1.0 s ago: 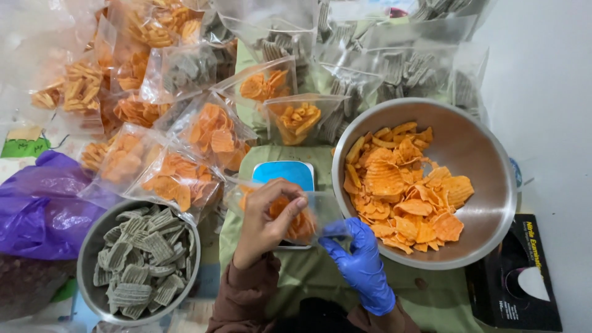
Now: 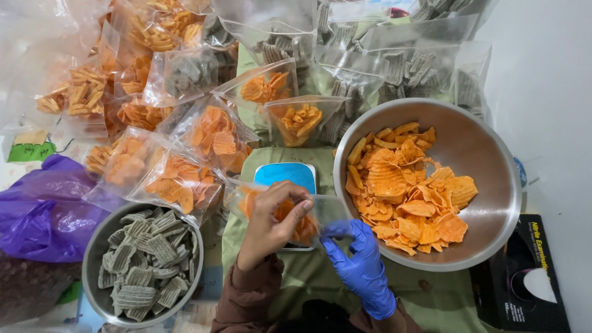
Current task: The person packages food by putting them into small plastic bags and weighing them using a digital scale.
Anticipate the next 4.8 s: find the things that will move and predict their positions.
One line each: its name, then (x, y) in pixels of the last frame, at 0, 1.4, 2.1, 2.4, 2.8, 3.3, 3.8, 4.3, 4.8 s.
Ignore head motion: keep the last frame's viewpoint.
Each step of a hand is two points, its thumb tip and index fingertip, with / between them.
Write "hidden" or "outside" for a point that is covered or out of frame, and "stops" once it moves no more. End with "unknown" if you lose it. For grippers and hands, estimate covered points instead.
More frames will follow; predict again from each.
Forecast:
left hand: (311, 201)/(310, 204) (324, 214)/(324, 213) (315, 214)/(314, 209) (311, 207)/(310, 206) (309, 207)/(308, 206) (304, 206)/(303, 207) (305, 207)/(303, 208) stops

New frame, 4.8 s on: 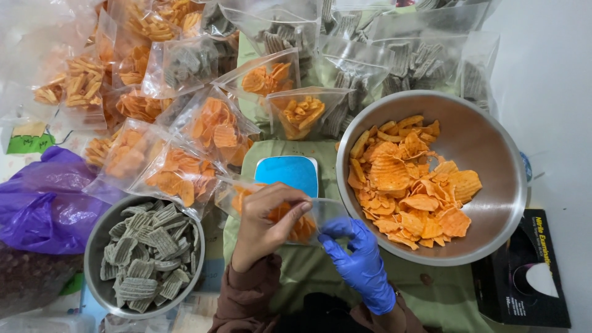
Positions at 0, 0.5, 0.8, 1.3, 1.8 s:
left hand: (311, 202)/(310, 203) (315, 206)/(314, 206) (313, 205)/(313, 204) (319, 210)/(319, 208) (318, 212)/(319, 209)

